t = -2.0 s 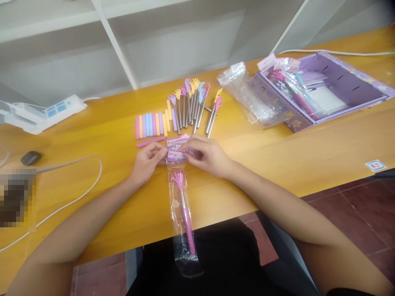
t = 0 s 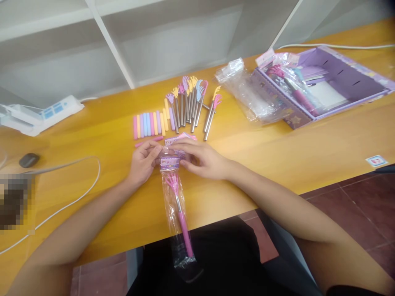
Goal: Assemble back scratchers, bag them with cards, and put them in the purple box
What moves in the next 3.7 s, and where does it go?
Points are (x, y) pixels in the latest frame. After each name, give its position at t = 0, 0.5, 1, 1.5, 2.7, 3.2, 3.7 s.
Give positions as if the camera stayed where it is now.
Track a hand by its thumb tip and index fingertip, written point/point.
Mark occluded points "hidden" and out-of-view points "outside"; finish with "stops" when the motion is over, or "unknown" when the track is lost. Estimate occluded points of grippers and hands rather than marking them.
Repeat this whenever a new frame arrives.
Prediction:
pink back scratcher in clear bag: (180, 214) (182, 210) (177, 208) (178, 206) (186, 189) outside (286, 81)
small purple printed card: (170, 162) (175, 157) (175, 155) (175, 154) (159, 145) hidden hidden
left hand: (162, 147)/(160, 150) (173, 159)/(171, 152) (174, 158)/(173, 155) (173, 158)/(171, 153) (157, 145)/(154, 148) (157, 147)/(161, 150) (161, 150)/(163, 154)
right hand: (183, 163)/(166, 152) (185, 154)/(171, 143) (186, 156)/(172, 151) (187, 159)/(171, 150) (174, 179)/(181, 178) outside (283, 75)/(288, 79)

